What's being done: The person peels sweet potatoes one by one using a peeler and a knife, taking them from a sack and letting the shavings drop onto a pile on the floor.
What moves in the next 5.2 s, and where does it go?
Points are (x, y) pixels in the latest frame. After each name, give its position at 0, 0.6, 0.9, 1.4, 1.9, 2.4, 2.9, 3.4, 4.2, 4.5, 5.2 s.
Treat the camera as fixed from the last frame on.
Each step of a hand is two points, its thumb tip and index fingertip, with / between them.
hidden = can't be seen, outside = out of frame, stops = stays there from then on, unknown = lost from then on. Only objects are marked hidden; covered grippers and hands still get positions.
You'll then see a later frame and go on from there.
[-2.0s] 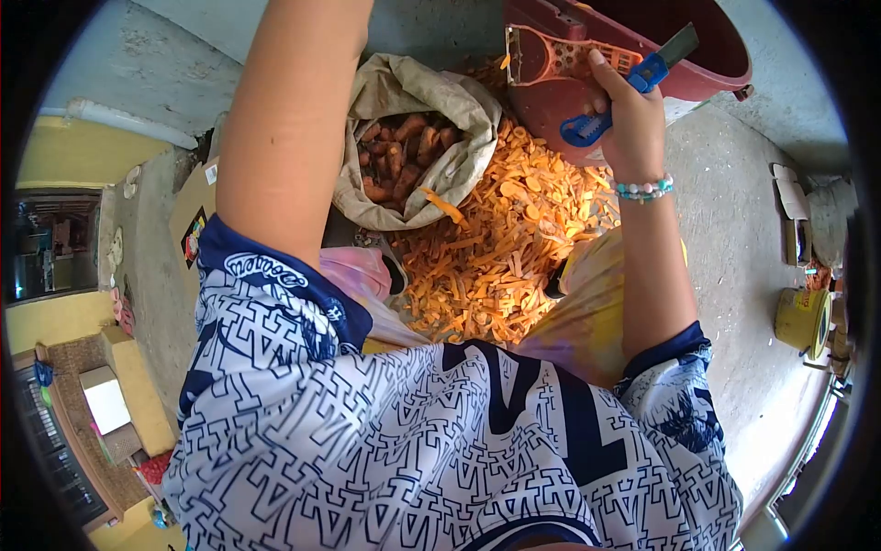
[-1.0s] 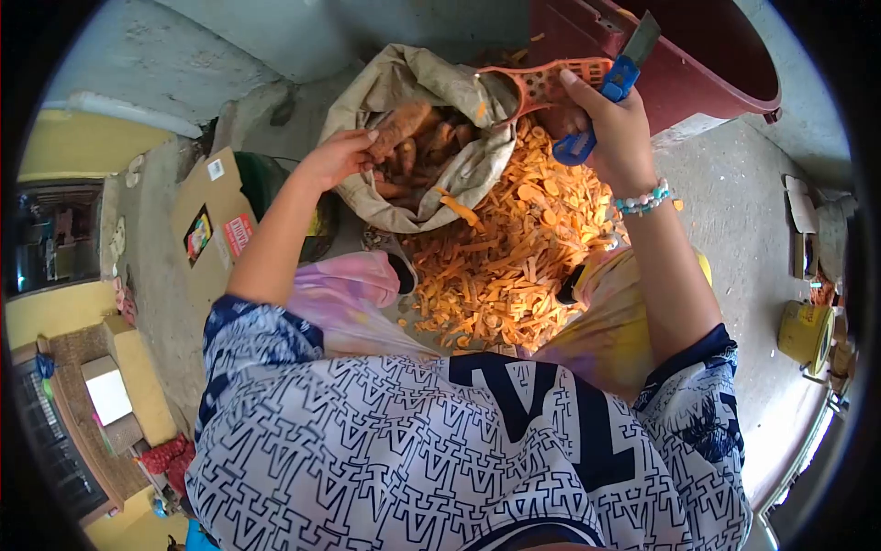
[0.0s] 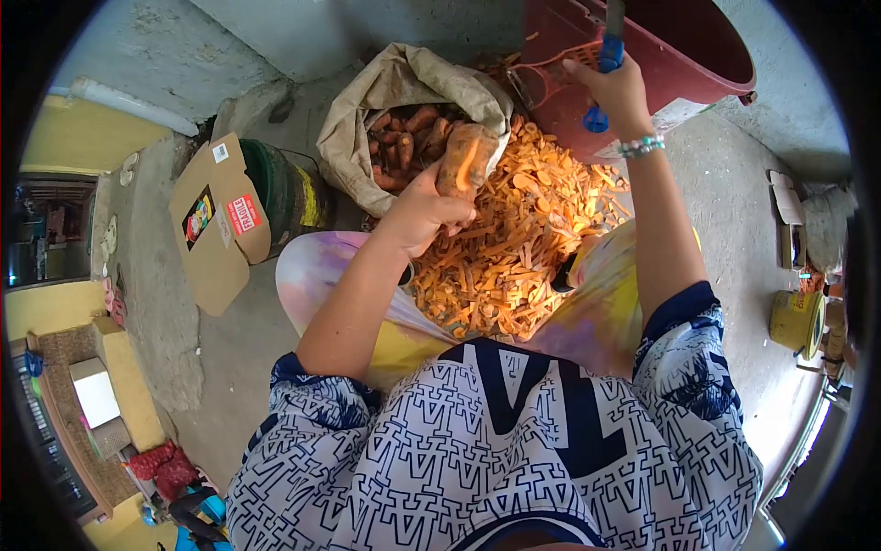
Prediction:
orange plastic peeler: (562, 70) (577, 108) (504, 165) (510, 157) (573, 131) (506, 165) (560, 132) (568, 121) (504, 167) (559, 119) (519, 159)
blue utility knife: (608, 61) (617, 97) (553, 146) (558, 139) (614, 127) (559, 153) (591, 127) (612, 119) (548, 142) (606, 109) (513, 181)
large sweet potato: (461, 168) (470, 182) (476, 189) (474, 193) (475, 188) (463, 190) (463, 193) (444, 187) (474, 204) (465, 201) (454, 190)
left hand: (474, 210)/(475, 172) (467, 214)/(458, 186) (472, 216)/(475, 185) (468, 222)/(457, 197) (460, 219)/(448, 189) (457, 218)/(443, 197) (455, 221)/(443, 197) (446, 217)/(440, 183) (486, 239)/(485, 195) (481, 236)/(476, 192) (472, 223)/(466, 196)
right hand: (559, 71)/(574, 64) (570, 102)/(592, 100) (518, 153)/(541, 140) (530, 140)/(552, 130) (568, 124)/(586, 127) (533, 146)/(551, 143) (557, 127)/(574, 127) (575, 116)/(587, 117) (524, 143)/(546, 124) (560, 119)/(574, 118) (534, 175)/(522, 162)

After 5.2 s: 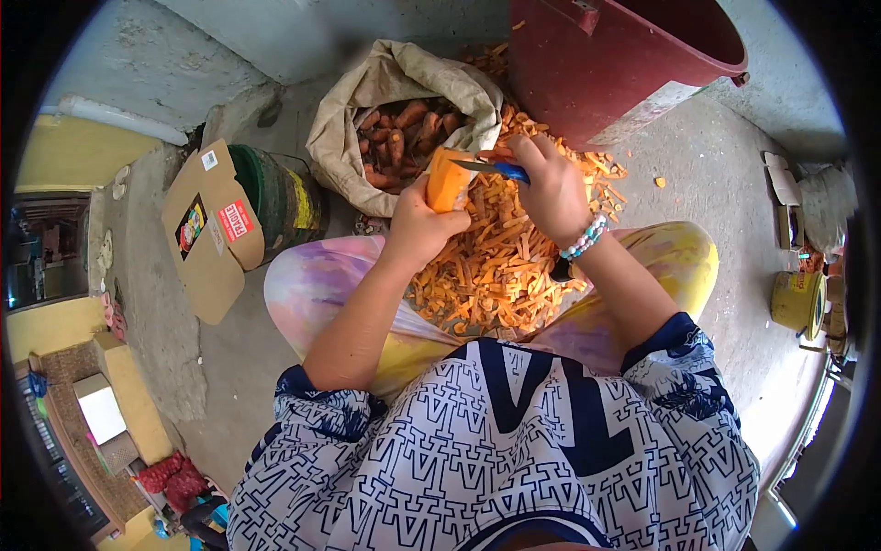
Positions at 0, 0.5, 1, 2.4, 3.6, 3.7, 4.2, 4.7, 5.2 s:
orange plastic peeler: (512, 149) hidden hidden (562, 99) (557, 94) (526, 111) (549, 89) (552, 94) (491, 154)
blue utility knife: (507, 171) (507, 180) (510, 181) (610, 96) (609, 89) (587, 99) (606, 85) (603, 82) (540, 126)
large sweet potato: (446, 183) (462, 191) (473, 198) (450, 191) (431, 174) (436, 172) (445, 184) (459, 195) (455, 191)
left hand: (467, 217)/(459, 189) (472, 225)/(468, 196) (486, 233)/(480, 208) (470, 224)/(460, 196) (454, 213)/(449, 189) (457, 209)/(450, 186) (459, 230)/(457, 198) (472, 236)/(464, 199) (479, 229)/(471, 187)
right hand: (528, 165)/(515, 151) (515, 178)/(496, 154) (509, 186)/(499, 164) (571, 97)/(589, 95) (572, 89)/(585, 84) (545, 103)/(556, 94) (553, 91)/(566, 89) (565, 88)/(577, 85) (502, 145)/(518, 129)

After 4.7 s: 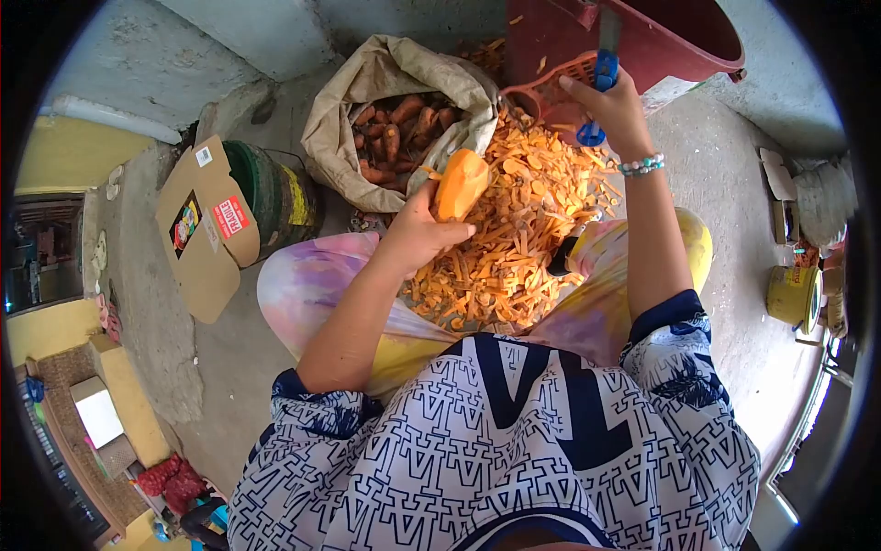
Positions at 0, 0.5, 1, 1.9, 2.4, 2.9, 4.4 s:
orange plastic peeler: (552, 87) (492, 146) (518, 106) (531, 103) (486, 150) (523, 92) (593, 71)
blue utility knife: (603, 76) (541, 118) (578, 89) (596, 86) (535, 121) (587, 77) (647, 75)
large sweet potato: (458, 187) (455, 183) (460, 181) (456, 191) (458, 186) (458, 172) (458, 165)
left hand: (472, 228)/(464, 192) (480, 221)/(471, 180) (476, 215)/(463, 179) (448, 182)/(460, 184) (478, 201)/(472, 187) (433, 165)/(468, 183) (457, 183)/(455, 165)
right hand: (565, 81)/(577, 78) (503, 136)/(519, 121) (537, 96)/(552, 91) (548, 97)/(557, 91) (500, 131)/(513, 116) (540, 83)/(547, 79) (595, 70)/(611, 74)

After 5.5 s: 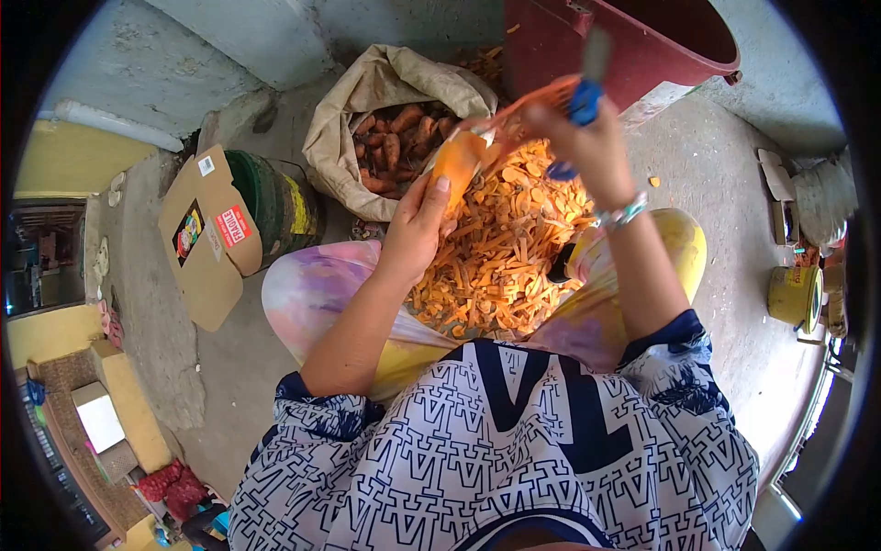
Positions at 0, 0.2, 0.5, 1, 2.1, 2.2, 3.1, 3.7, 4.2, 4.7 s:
orange plastic peeler: (523, 116) (560, 90) (557, 91) (507, 117) (535, 127) (539, 125) (517, 143) (550, 77) (519, 112) (543, 113)
blue utility knife: (582, 105) (614, 88) (620, 90) (574, 88) (589, 108) (594, 106) (568, 134) (603, 62) (578, 90) (582, 101)
large sweet potato: (453, 174) (451, 174) (448, 170) (457, 169) (433, 169) (429, 170) (468, 203) (456, 192) (456, 196) (459, 204)
left hand: (441, 176)/(458, 178) (433, 177)/(453, 183) (431, 175)/(452, 178) (453, 169)/(465, 158) (440, 177)/(457, 146) (428, 169)/(446, 144) (477, 242)/(485, 200) (463, 229)/(455, 202) (463, 234)/(465, 209) (462, 243)/(465, 219)
right hand: (538, 107)/(555, 107) (568, 87)/(585, 88) (576, 85)/(591, 91) (525, 103)/(536, 95) (546, 117)/(559, 118) (552, 115)/(566, 119) (535, 132)/(536, 132) (554, 72)/(568, 72) (533, 106)/(547, 104) (543, 108)/(557, 109)

